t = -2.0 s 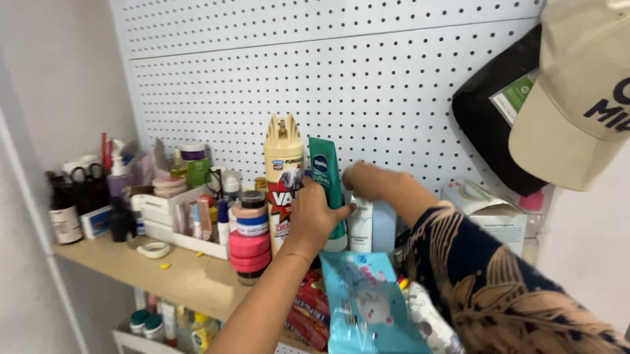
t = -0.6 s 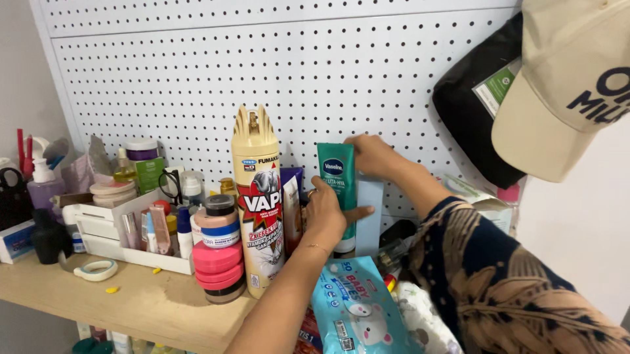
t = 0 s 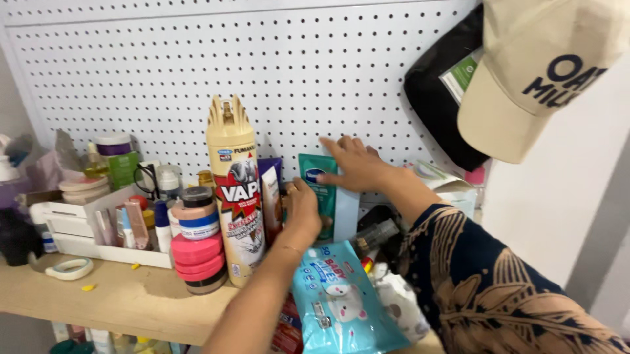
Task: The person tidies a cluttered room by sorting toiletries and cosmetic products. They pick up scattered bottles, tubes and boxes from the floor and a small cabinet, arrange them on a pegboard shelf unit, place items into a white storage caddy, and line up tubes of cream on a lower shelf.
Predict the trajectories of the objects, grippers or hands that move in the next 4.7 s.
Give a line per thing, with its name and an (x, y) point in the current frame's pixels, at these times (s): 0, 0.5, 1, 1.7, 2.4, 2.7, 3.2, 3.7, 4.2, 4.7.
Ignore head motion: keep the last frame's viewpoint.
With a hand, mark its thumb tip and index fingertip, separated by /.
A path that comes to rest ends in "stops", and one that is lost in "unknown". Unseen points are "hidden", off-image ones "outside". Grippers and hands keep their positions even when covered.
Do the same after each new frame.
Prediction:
turquoise baby wipes pack: (343, 300) (349, 302) (524, 207) outside outside outside outside outside outside outside
left hand: (330, 223)/(299, 183) (332, 261)/(314, 239) (439, 123)/(428, 111) (566, 352)/(516, 320) outside outside outside outside outside outside
right hand: (322, 182)/(325, 141) (352, 190)/(357, 155) (508, 171)/(492, 157) (580, 348)/(568, 341) outside outside outside outside outside/(534, 349) outside

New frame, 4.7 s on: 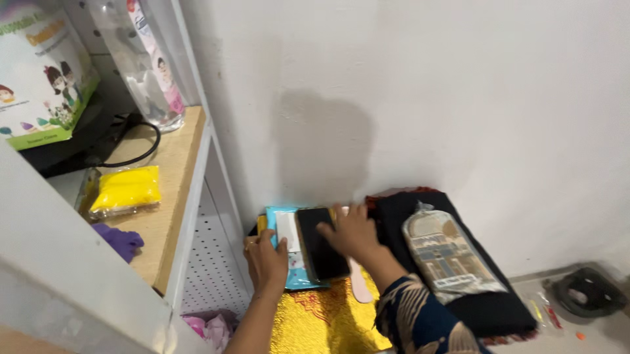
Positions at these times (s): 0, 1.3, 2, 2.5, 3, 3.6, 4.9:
black smartphone: (322, 244) hidden hidden hidden (336, 247) stops
bunch of red sachets: hidden outside outside hidden hidden (422, 185) hidden
left hand: (284, 242)/(272, 234) outside outside unknown
right hand: (320, 229)/(338, 205) outside outside unknown

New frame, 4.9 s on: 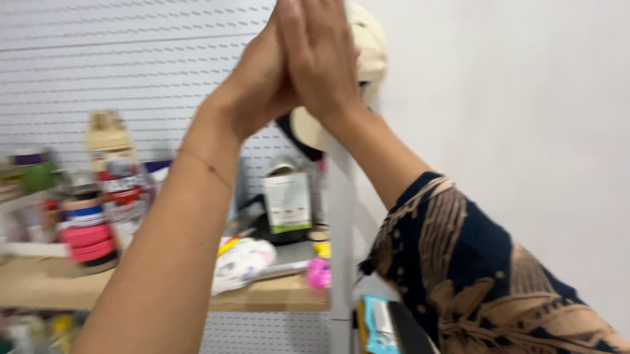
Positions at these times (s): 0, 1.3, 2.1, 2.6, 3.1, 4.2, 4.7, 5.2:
small clear bottle: hidden (167, 198) (199, 200) (211, 236) (187, 224) stops
white patterned diaper: (241, 264) (210, 260) (210, 237) (191, 185) (155, 173) (84, 254) outside outside
yellow utility knife: (229, 245) (212, 247) (211, 186) (227, 142) (208, 129) (232, 256) (160, 231) (164, 230)
small yellow lump: (181, 226) (181, 226) (181, 226) (181, 226) (181, 226) hidden (176, 234) (105, 233)
left hand: (284, 16)/(327, 36) (182, 195)/(180, 182) (214, 204)/(210, 194) (219, 217)/(216, 194) (169, 170)/(185, 158) (92, 250)/(97, 239) outside outside
right hand: (293, 17)/(292, 3) (235, 249)/(232, 242) (228, 201)/(223, 194) (234, 155)/(238, 150) (215, 142)/(221, 135) (249, 271)/(239, 249) (172, 238)/(169, 224) (180, 231)/(180, 216)

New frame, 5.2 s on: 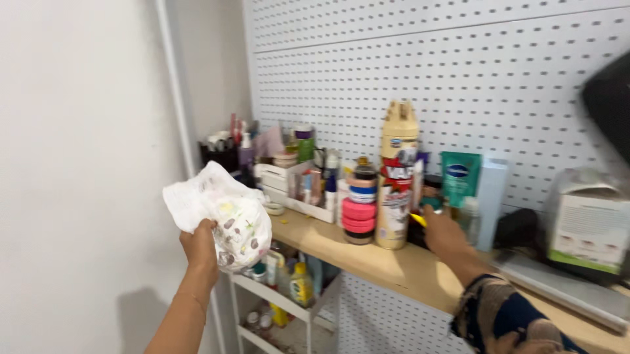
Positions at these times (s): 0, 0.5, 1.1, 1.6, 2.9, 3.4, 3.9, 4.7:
white patterned diaper: (222, 216) (197, 194) (202, 138) (152, 143) (222, 195) (275, 328) outside outside
yellow utility knife: (419, 219) (304, 189) (272, 153) (228, 117) (216, 144) hidden hidden hidden
small yellow lump: (365, 208) (311, 193) (319, 220) (319, 220) (319, 220) (319, 220) hidden hidden
left hand: (212, 220)/(210, 212) (187, 200)/(188, 194) (193, 143)/(193, 137) (145, 147)/(143, 140) (217, 198)/(220, 194) (268, 325)/(269, 320) outside outside
right hand: (428, 224)/(428, 208) (324, 196)/(307, 181) (268, 158)/(275, 151) (224, 121)/(229, 126) (237, 203)/(252, 186) (288, 330)/(293, 314) outside outside

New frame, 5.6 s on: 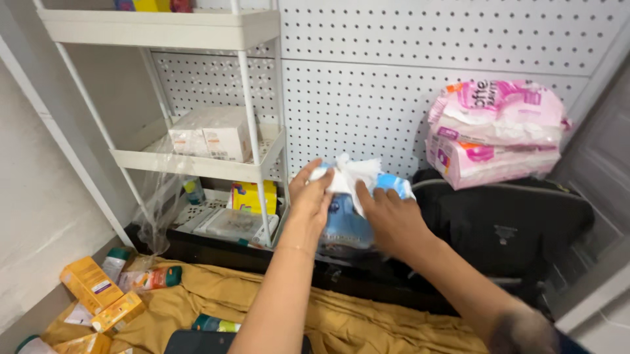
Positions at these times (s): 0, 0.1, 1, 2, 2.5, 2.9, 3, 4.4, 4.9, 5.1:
blue MamyPoko diaper pack: (354, 216) (362, 213) (350, 187) (369, 174) stops
white oblong container: (298, 188) (298, 188) (298, 188) (298, 188) (298, 188) (298, 188) (298, 188) (298, 188) (308, 191) (297, 203)
slim tube with green cap: hidden hidden hidden (300, 220) (306, 231) (308, 234) (310, 236) (328, 198) (325, 206) (310, 208)
left hand: (331, 174)/(321, 161) (327, 166)/(312, 153) (311, 219)/(313, 212) (245, 204)/(247, 200) (246, 222)/(247, 218) (241, 227)/(244, 222) (239, 229)/(241, 223) (227, 274)/(215, 268) (227, 275)/(219, 268) (249, 258)/(244, 249)
right hand: (366, 233)/(366, 185) (380, 187)/(371, 169) (346, 159)/(355, 128) (307, 229)/(307, 219) (311, 250)/(302, 244) (317, 252)/(302, 254) (316, 242)/(304, 244) (322, 230)/(323, 228) (318, 228)/(318, 225) (311, 226)/(308, 224)

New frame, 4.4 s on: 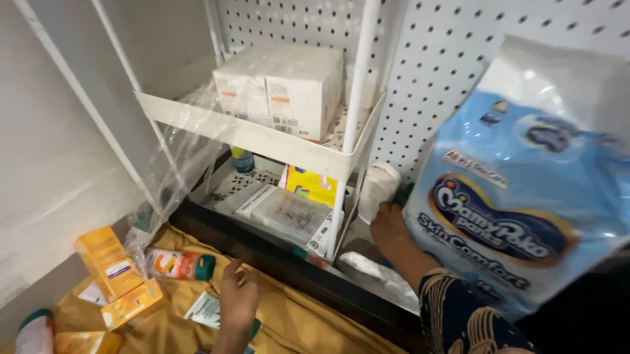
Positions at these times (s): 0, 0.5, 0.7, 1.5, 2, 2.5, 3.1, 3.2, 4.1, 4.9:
white patterned diaper: (379, 277) (379, 277) (379, 277) (379, 277) (379, 277) (379, 277) (379, 277) (379, 277) (367, 198) outside
blue MamyPoko diaper pack: (512, 197) (512, 197) (512, 197) (512, 197) (512, 197) (512, 197) (512, 197) (512, 197) (512, 197) (492, 235)
white oblong container: (377, 192) (382, 191) (366, 215) (366, 245) (369, 228) (365, 186) (368, 198) (376, 200) stops
slim tube with green cap: (402, 199) (398, 212) (383, 221) outside (149, 330) (149, 330) (149, 330) (149, 330) (149, 330) hidden
left hand: (250, 272)/(238, 258) (249, 275)/(242, 261) (281, 268)/(276, 250) (190, 323)/(166, 287) (280, 285)/(268, 256) (268, 264)/(259, 242) (280, 250)/(270, 231) (294, 245)/(284, 225) (337, 178)/(345, 193) (515, 181)/(521, 142)
right hand: (380, 235)/(381, 231) (376, 234)/(377, 229) (372, 236)/(368, 231) (392, 251)/(388, 242) (353, 261)/(358, 247) (369, 158)/(375, 157) (364, 173)/(367, 149) (359, 208)/(358, 191) (384, 190)/(390, 184) outside

